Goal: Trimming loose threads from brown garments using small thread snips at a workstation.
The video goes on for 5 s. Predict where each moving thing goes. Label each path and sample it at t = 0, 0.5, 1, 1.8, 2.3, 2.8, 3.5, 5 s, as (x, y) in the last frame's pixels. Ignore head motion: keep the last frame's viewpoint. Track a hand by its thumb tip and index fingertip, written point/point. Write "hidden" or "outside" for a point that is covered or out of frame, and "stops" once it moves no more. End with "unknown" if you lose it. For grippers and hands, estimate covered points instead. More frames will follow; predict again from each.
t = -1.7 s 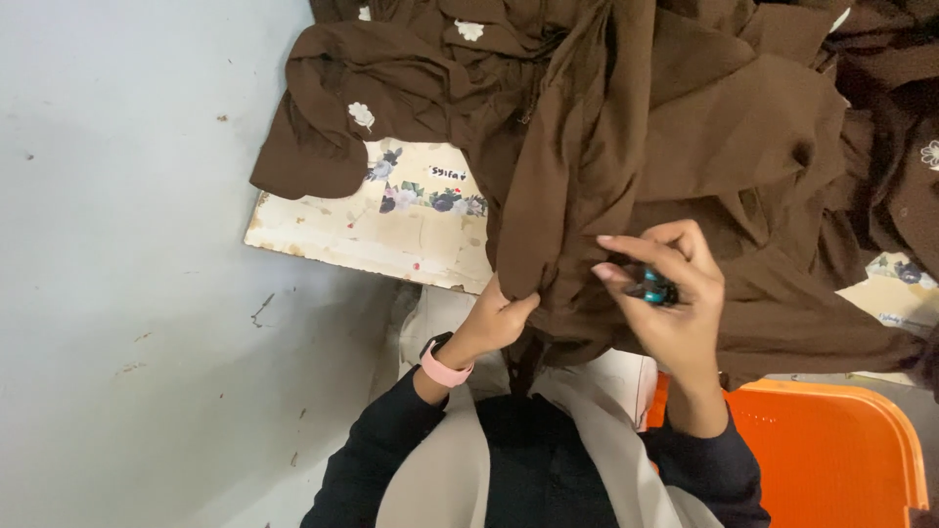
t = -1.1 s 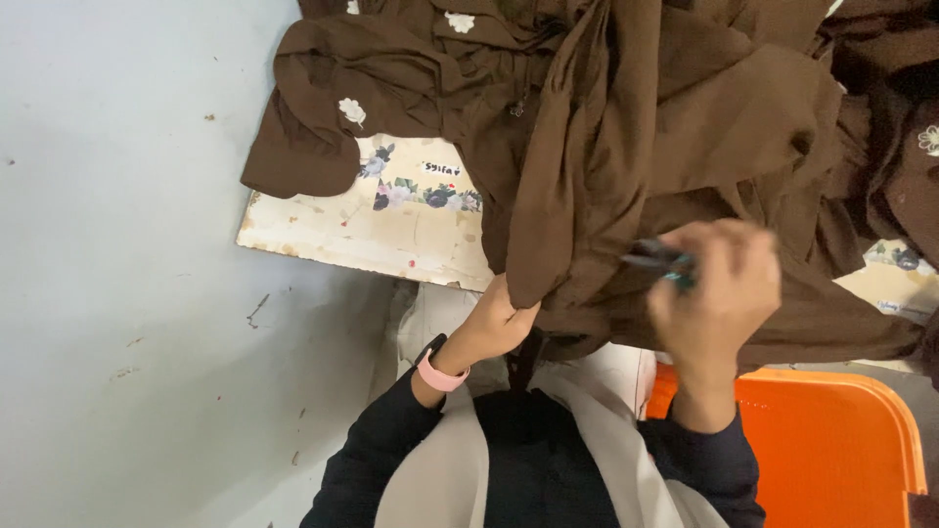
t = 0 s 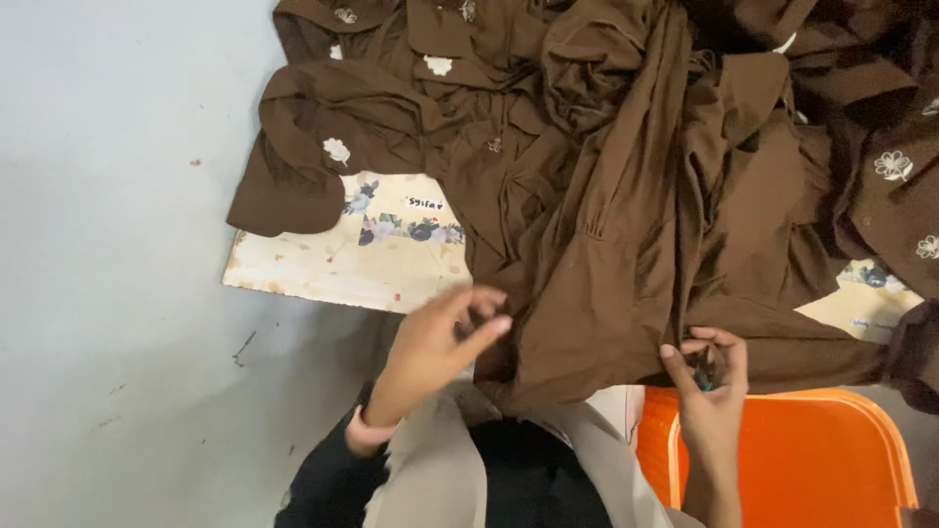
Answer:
teal thread snips: (704, 375) (687, 373) (689, 350) (581, 252) (679, 279) (651, 326) (694, 350) (560, 303)
brown embroidered garment: (660, 227) (671, 238) (668, 239) (662, 229) (664, 230) (671, 238) (669, 237) (677, 241)
left hand: (510, 332)/(510, 312) (579, 230)/(572, 239) (545, 250)/(542, 261) (566, 262)/(554, 266) (581, 257)/(542, 232) (548, 270)/(523, 247) (538, 285)/(531, 281) (498, 229)/(539, 211)
right hand: (671, 351)/(697, 338) (662, 347)/(682, 338) (650, 338)/(692, 324) (587, 258)/(597, 248) (641, 254)/(647, 244) (609, 304)/(606, 314) (676, 310)/(665, 314) (574, 300)/(543, 279)

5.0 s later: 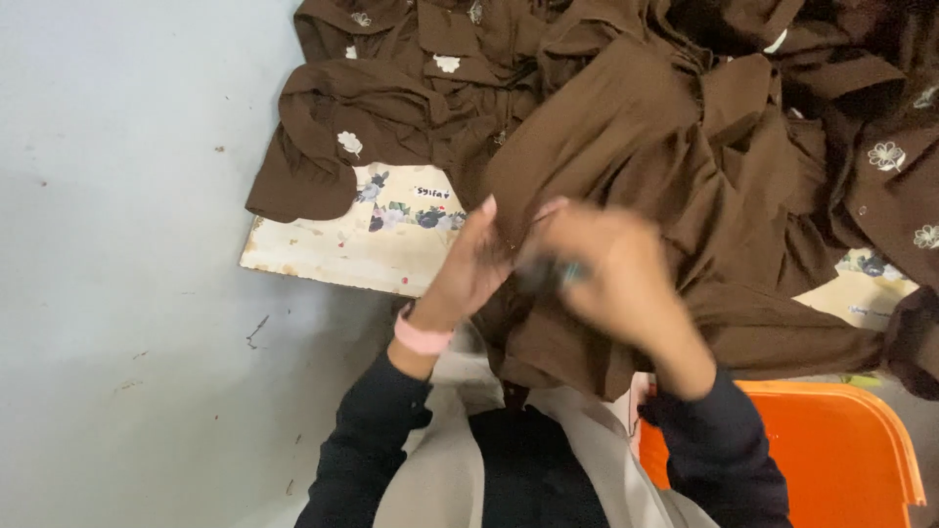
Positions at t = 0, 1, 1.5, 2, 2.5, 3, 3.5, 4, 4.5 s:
teal thread snips: (558, 273) (616, 321) (595, 323) (599, 329) (617, 313) (581, 294) (596, 299) (598, 297) (615, 331)
brown embroidered garment: (668, 213) (642, 216) (644, 216) (651, 220) (643, 214) stops
left hand: (500, 203)/(539, 191) (526, 281)/(518, 241) (521, 308)/(538, 299) (507, 284)/(533, 292) (500, 262)/(478, 202) (506, 272)/(490, 213) (507, 273)/(495, 216) (510, 273)/(498, 213) (513, 275)/(502, 211)
right hand: (571, 271)/(541, 249) (576, 280)/(576, 269) (550, 289)/(545, 302) (577, 283)/(565, 302) (587, 318)/(610, 293) (578, 298)/(581, 286) (583, 299)/(591, 288) (583, 297)/(594, 288) (583, 304)/(599, 286)

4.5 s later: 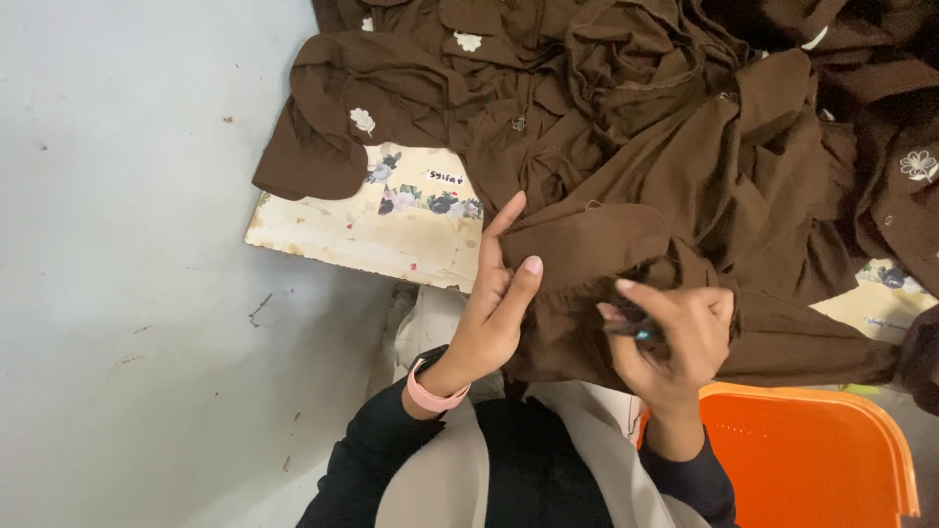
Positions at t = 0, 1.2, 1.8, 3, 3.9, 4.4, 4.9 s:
teal thread snips: (635, 331) (668, 364) (605, 293) (686, 288) (607, 352) (679, 339) (578, 360)
left hand: (533, 269)/(524, 200) (551, 284)/(555, 209) (553, 284)/(543, 199) (554, 296)/(541, 203) (530, 249)/(523, 265) (511, 246)/(514, 248) (546, 275)/(538, 273)
right hand: (603, 301)/(622, 284) (606, 326)/(603, 333) (582, 293)/(602, 280) (638, 264)/(689, 234) (565, 293)/(566, 291) (644, 320)/(625, 336) (570, 301)/(571, 299)

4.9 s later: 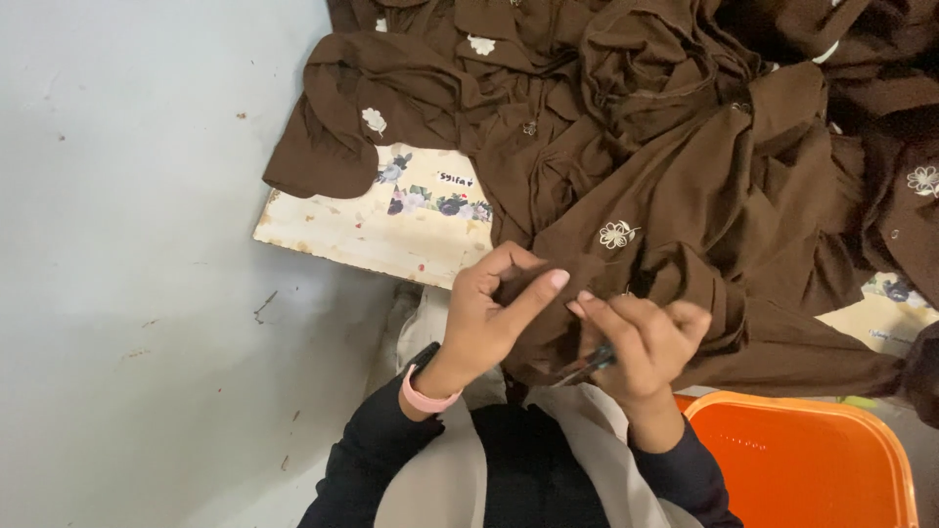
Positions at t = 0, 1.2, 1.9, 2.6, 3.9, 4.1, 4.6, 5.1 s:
teal thread snips: (590, 364) (660, 299) (634, 296) (626, 318) (610, 360) (583, 358) (594, 401) (600, 342)
left hand: (561, 278)/(552, 275) (550, 264)/(563, 252) (549, 264)/(560, 253) (544, 312)/(546, 319) (538, 267)/(532, 230) (545, 285)/(535, 246) (552, 273)/(546, 245) (533, 274)/(512, 221)
right hand: (583, 305)/(583, 302) (626, 301)/(648, 281) (609, 286)/(624, 280) (581, 313)/(591, 294) (578, 324)/(596, 314) (572, 323)/(578, 313) (558, 385)/(545, 394) (568, 351)/(594, 321)

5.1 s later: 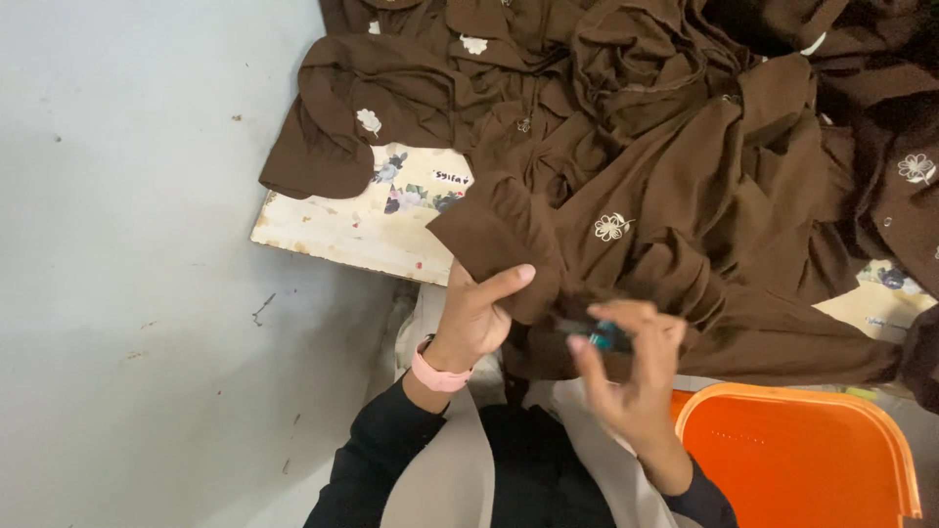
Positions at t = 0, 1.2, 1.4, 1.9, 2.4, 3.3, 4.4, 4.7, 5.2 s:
teal thread snips: (597, 334) (624, 306) (614, 319) (658, 298) (680, 272) (641, 280) (647, 296) (620, 302) (600, 299)
left hand: (529, 269)/(508, 217) (529, 255)/(546, 236) (541, 267)/(551, 236) (572, 281)/(569, 268) (589, 294)/(590, 277) (574, 290)/(571, 277) (540, 293)/(548, 301) (549, 295)/(554, 309) (556, 290)/(571, 309)
right hand: (566, 344)/(591, 313) (586, 286)/(600, 283) (579, 295)/(595, 289) (629, 293)/(659, 277) (605, 282)/(627, 243) (615, 275)/(630, 277) (628, 292)/(651, 292) (599, 307)/(627, 291) (589, 307)/(627, 298)

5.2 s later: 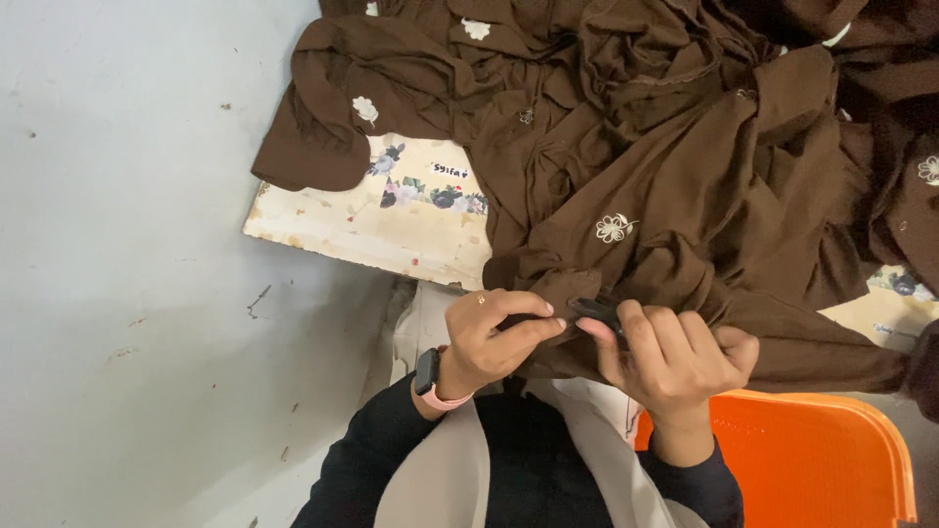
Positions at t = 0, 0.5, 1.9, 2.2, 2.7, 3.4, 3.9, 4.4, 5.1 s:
teal thread snips: (599, 314) (590, 314) (620, 313) (607, 313) (620, 322) (640, 356) (644, 352) (639, 315) (591, 355)
left hand: (552, 306)/(568, 325) (540, 304)/(567, 328) (512, 322)/(539, 348) (521, 327)/(535, 354) (525, 330)/(529, 357) (528, 330)/(530, 361) (537, 333)/(538, 356) (577, 399)/(580, 365) (583, 315)/(568, 288)
right hand: (587, 324)/(627, 313) (589, 327)/(622, 317) (601, 312)/(617, 310) (593, 322)/(617, 311) (602, 335)/(626, 310) (592, 317)/(592, 316) (596, 316)/(601, 313) (592, 287)/(594, 303) (581, 306)/(584, 305)

